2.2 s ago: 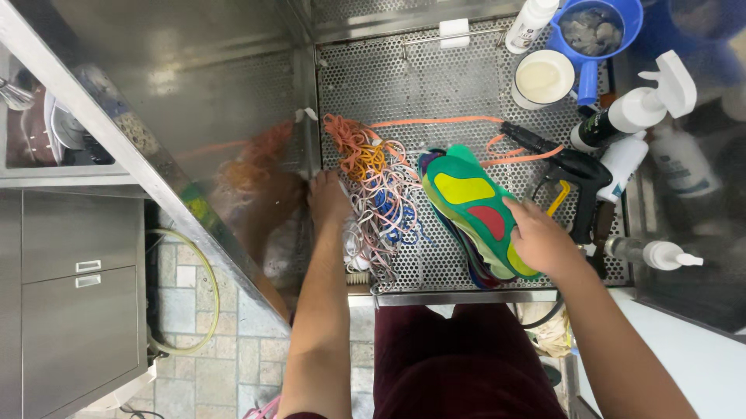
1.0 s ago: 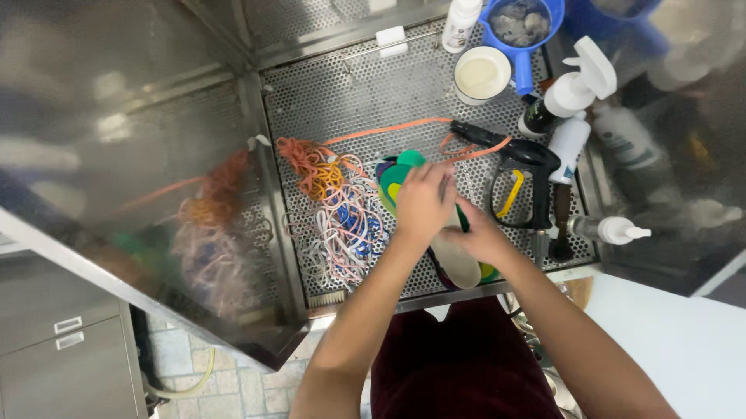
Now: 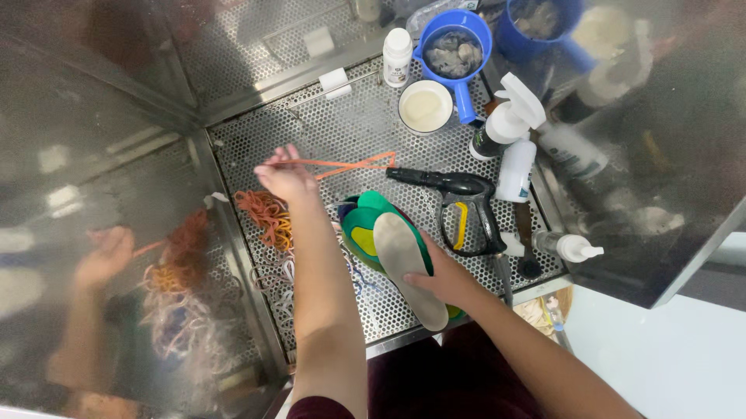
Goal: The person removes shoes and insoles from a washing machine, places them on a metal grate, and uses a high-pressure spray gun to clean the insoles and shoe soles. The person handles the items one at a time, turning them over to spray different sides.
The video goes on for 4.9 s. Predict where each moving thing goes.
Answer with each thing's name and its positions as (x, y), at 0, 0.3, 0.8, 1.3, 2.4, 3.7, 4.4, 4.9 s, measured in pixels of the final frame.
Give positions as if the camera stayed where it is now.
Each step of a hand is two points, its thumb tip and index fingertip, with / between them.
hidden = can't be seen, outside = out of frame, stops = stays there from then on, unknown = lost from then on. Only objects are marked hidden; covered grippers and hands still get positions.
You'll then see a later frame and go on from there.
beige insole: (409, 270) (411, 270) (417, 270) (419, 271) (416, 271) (384, 272) (308, 310) (311, 311)
green padded insole with grey reverse: (365, 235) (367, 235) (374, 238) (380, 241) (376, 246) (356, 237) (275, 281) (330, 327)
stack of colourful insoles: (393, 254) (395, 254) (406, 258) (410, 262) (411, 260) (382, 262) (310, 296) (328, 299)
bundle of shoelaces: (270, 229) (270, 229) (302, 260) (283, 276) (274, 306) stops
long orange shoelace: (344, 165) (318, 163) (327, 199) (286, 232) hidden hidden hidden hidden
black spray gun with yellow trigger: (464, 186) (464, 186) (464, 186) (464, 186) (464, 186) (464, 186) (464, 186) (483, 207)
left hand: (253, 171)/(274, 164) (280, 118)/(278, 113) (345, 285)/(309, 245) (263, 280)/(258, 257) (303, 375)/(317, 373) (368, 278)/(345, 261) (314, 318)/(282, 308) (326, 326)/(300, 308)
right hand: (406, 279)/(421, 230) (407, 279)/(421, 232) (412, 276)/(420, 245) (409, 272)/(410, 256) (406, 274)/(408, 256) (377, 271)/(386, 255) (378, 297)/(389, 264) (490, 259)/(508, 224)

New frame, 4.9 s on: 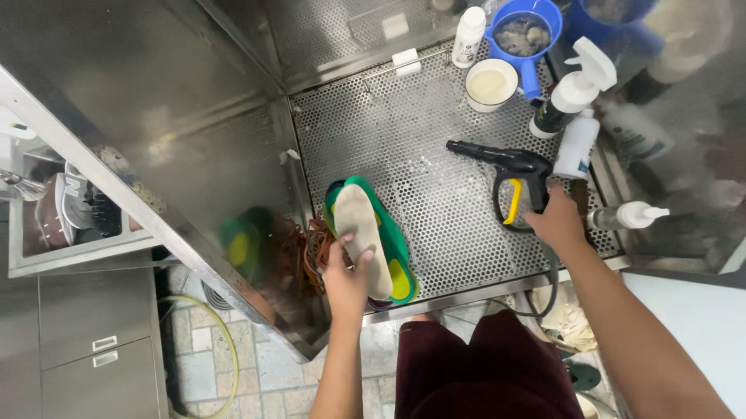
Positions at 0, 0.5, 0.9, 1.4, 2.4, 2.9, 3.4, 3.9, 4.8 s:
beige insole: (361, 239) (451, 204) (449, 198) (442, 189) stops
black spray gun with yellow trigger: (523, 164) (603, 214) (583, 237) (528, 253) (513, 242) (503, 236) (502, 226) (493, 223) (486, 219)
left hand: (373, 252)/(352, 235) (465, 230)/(442, 204) (483, 259)/(467, 227) (471, 266)/(468, 224) (466, 267)/(471, 227) stops
right hand: (529, 213)/(548, 179) (614, 270)/(584, 254) (607, 264)/(587, 273) (535, 277)/(530, 289) (516, 265)/(517, 280) (508, 259)/(514, 277) (506, 249)/(513, 268) (496, 245)/(502, 264) (488, 240)/(497, 260)

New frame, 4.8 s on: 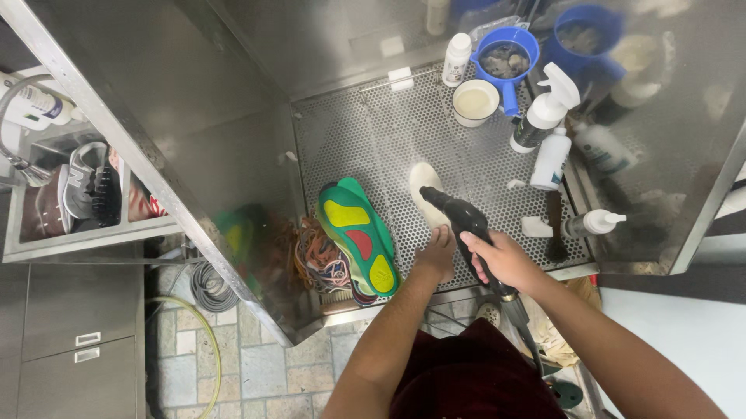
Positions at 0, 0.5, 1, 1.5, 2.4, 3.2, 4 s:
beige insole: (428, 196) (427, 194) (431, 198) (430, 197) (420, 196) (409, 201) (410, 201)
black spray gun with yellow trigger: (466, 220) (471, 222) (485, 211) (492, 217) (519, 264) (485, 243) (472, 229)
left hand: (444, 268)/(453, 232) (442, 269)/(454, 233) (442, 268)/(454, 232) (448, 255)/(452, 232) (433, 234)/(428, 213) (439, 264)/(445, 233) (442, 259)/(444, 240)
right hand: (466, 236)/(474, 256) (472, 234)/(480, 254) (480, 222)/(488, 245) (490, 236)/(489, 251) (517, 290)/(519, 302) (480, 262)/(493, 280) (470, 250)/(480, 264)

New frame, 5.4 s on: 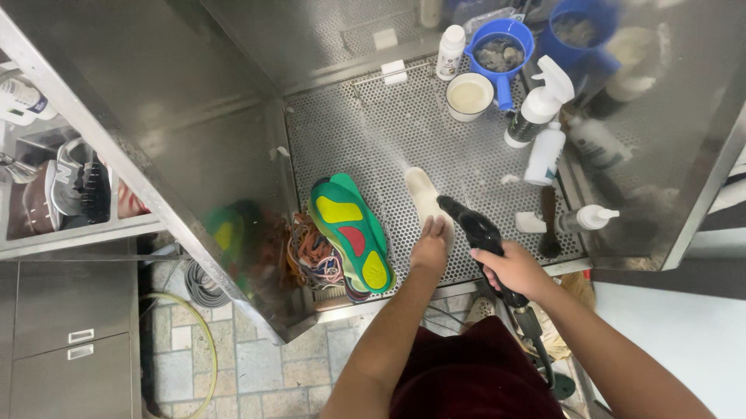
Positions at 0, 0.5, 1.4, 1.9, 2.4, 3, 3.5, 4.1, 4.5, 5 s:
beige insole: (425, 200) (426, 200) (425, 200) (420, 198) (423, 198) (420, 193) (425, 197) (420, 208) (420, 179) (405, 183)
black spray gun with yellow trigger: (480, 232) (472, 216) (461, 212) (458, 218) (460, 209) (468, 232) (477, 222) (518, 252) (535, 266) (496, 248)
left hand: (438, 243)/(446, 220) (436, 247)/(444, 220) (434, 247)/(443, 220) (437, 246)/(443, 220) (436, 246)/(444, 219) (438, 245)/(444, 223) (436, 247)/(444, 220) (431, 206)/(438, 193) (418, 185)/(398, 172) (434, 242)/(432, 213)
right hand: (473, 252)/(484, 267) (466, 237)/(477, 253) (455, 234)/(465, 249) (454, 238)/(464, 252) (456, 232)/(466, 246) (464, 253)/(476, 267) (471, 246)/(482, 262) (515, 283)/(510, 277) (531, 291)/(532, 304) (488, 270)/(506, 292)

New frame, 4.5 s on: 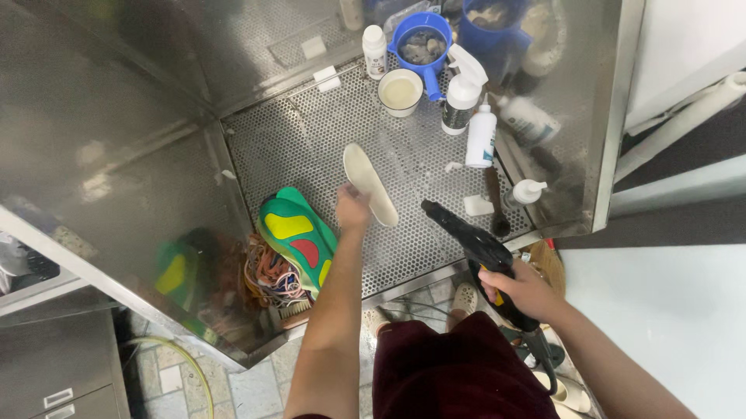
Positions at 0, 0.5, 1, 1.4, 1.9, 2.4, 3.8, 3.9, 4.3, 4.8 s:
beige insole: (369, 185) (352, 192) (346, 196) (343, 197) (343, 200) (340, 199) (365, 205) (362, 203) (368, 218) (403, 210)
black spray gun with yellow trigger: (483, 249) (442, 239) (403, 215) (396, 212) (404, 215) (392, 211) (451, 238) (440, 238) (432, 206) (454, 239)
left hand: (368, 191)/(347, 183) (396, 242)/(389, 215) (393, 252)/(393, 220) (393, 250)/(394, 222) (390, 253)/(394, 221) (391, 252)/(393, 222) (403, 270)/(399, 240) (401, 269)/(399, 238) (408, 281)/(408, 251) (353, 269)/(332, 253)
right hand: (482, 274)/(488, 285) (439, 262)/(459, 280) (398, 234)/(414, 248) (395, 230)/(411, 244) (402, 234)/(419, 246) (392, 233)/(408, 246) (452, 263)/(475, 275) (440, 262)/(462, 272) (429, 232)/(433, 235) (456, 270)/(457, 269)

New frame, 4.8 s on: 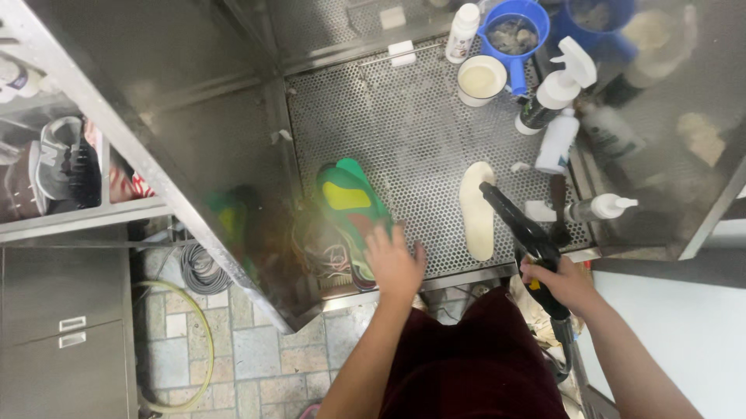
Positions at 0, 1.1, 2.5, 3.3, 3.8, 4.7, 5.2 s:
green padded insole with grey reverse: (354, 218) (422, 187) (423, 180) (426, 189) (419, 176) (413, 170) (418, 174)
black spray gun with yellow trigger: (530, 237) (526, 226) (492, 222) (545, 232) (534, 233) (485, 203) (500, 215)
left hand: (420, 247)/(402, 227) (443, 230)/(435, 204) (451, 238)/(461, 216) (437, 188)/(443, 179) (423, 195)/(405, 170) (443, 236)/(450, 204) (458, 238)/(457, 213)
right hand: (526, 269)/(525, 269) (525, 255)/(527, 260) (487, 242)/(496, 253) (541, 268)/(538, 259) (531, 261)/(533, 267) (484, 227)/(497, 241) (501, 238)/(513, 247)

